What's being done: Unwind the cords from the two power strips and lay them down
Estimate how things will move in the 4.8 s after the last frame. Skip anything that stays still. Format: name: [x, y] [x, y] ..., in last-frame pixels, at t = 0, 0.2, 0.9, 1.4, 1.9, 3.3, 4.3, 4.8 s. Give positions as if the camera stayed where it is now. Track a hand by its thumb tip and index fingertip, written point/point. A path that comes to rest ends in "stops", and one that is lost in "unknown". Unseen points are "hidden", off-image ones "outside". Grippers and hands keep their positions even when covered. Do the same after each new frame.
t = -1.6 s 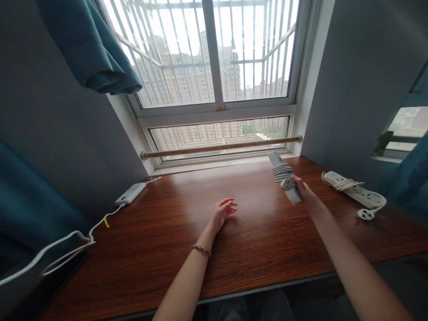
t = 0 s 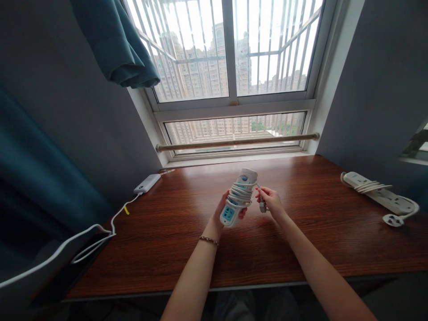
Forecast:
white power strip with blue sockets: [239, 197] [249, 209] [234, 190] [249, 196] [253, 197] [252, 200] [248, 204] [248, 207]
left hand: [229, 189]/[250, 201] [241, 200]/[254, 210] [222, 184]/[242, 189] [236, 190]/[254, 196] [245, 193]/[257, 197] [244, 192]/[256, 196] [241, 191]/[257, 205] [242, 194]/[257, 202]
right hand: [258, 190]/[256, 191] [265, 188]/[262, 185] [259, 195]/[260, 192] [251, 202]/[259, 183] [254, 200]/[263, 178] [255, 197]/[266, 178] [253, 200]/[262, 182] [254, 199]/[262, 181]

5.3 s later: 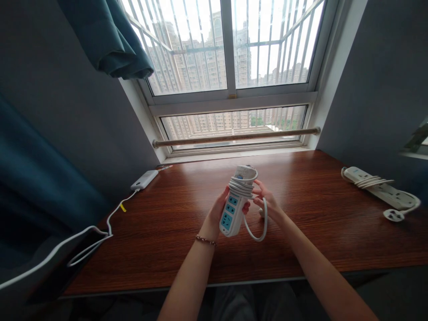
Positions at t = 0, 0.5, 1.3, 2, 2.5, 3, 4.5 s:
white power strip with blue sockets: [236, 202] [227, 200] [244, 200] [244, 201] [244, 203] [242, 209] [239, 209]
left hand: [229, 186]/[248, 195] [216, 186]/[239, 200] [236, 183]/[258, 194] [237, 185]/[256, 194] [238, 185]/[258, 197] [237, 193]/[254, 197] [235, 187]/[255, 194]

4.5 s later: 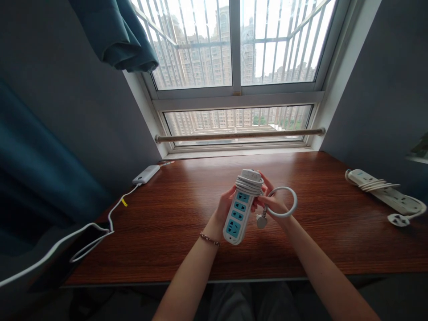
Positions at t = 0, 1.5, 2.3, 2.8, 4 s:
white power strip with blue sockets: [241, 207] [241, 212] [239, 215] [238, 216] [220, 221]
left hand: [238, 185]/[257, 193] [239, 186]/[257, 194] [239, 184]/[259, 191] [241, 182]/[262, 196] [233, 207]/[243, 206]
right hand: [257, 199]/[260, 172] [259, 199]/[258, 177] [259, 198]/[259, 180] [261, 192]/[260, 184] [260, 187]/[256, 191]

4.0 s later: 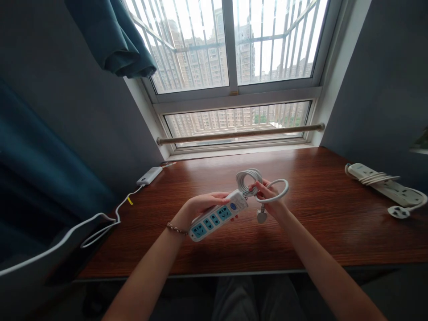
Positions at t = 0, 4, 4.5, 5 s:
white power strip with blue sockets: [218, 216] [181, 188] [207, 190] [212, 187]
left hand: [230, 202]/[240, 201] [209, 155]/[207, 156] [227, 155]/[231, 157] [238, 156]/[242, 156]
right hand: [256, 183]/[252, 187] [285, 130]/[291, 128] [256, 142]/[253, 139] [250, 145]/[250, 149]

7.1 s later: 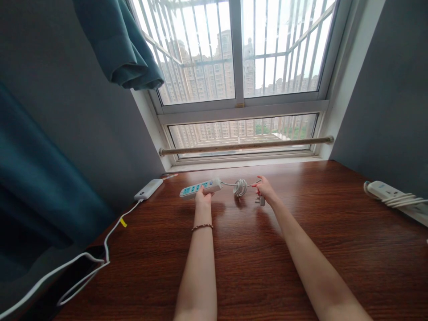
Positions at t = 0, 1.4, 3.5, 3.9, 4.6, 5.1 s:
white power strip with blue sockets: [201, 188] [203, 191] [208, 194] stops
right hand: [256, 187]/[257, 177] [276, 186]/[274, 179] [270, 188]/[274, 179] [266, 218]/[262, 205] [263, 220]/[259, 220] [262, 219]/[258, 218]

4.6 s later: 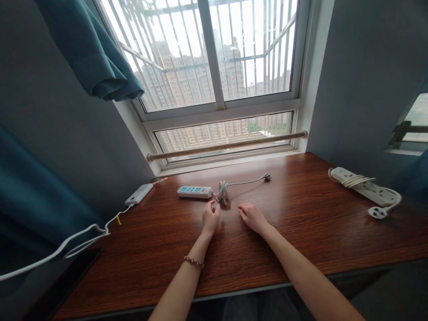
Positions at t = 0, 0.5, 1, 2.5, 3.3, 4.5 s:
long cream power strip: [364, 186] [364, 186] [364, 186] [364, 186] [362, 186] [336, 164]
left hand: [218, 205]/[216, 201] [219, 205]/[218, 200] [218, 206]/[218, 201] [223, 189]/[217, 183] [237, 219]/[237, 225] [235, 205]/[232, 214]
right hand: [240, 210]/[238, 211] [238, 209]/[235, 209] [233, 213]/[230, 215] [237, 215]/[237, 219] [359, 187]/[378, 178] [333, 164]/[334, 164]

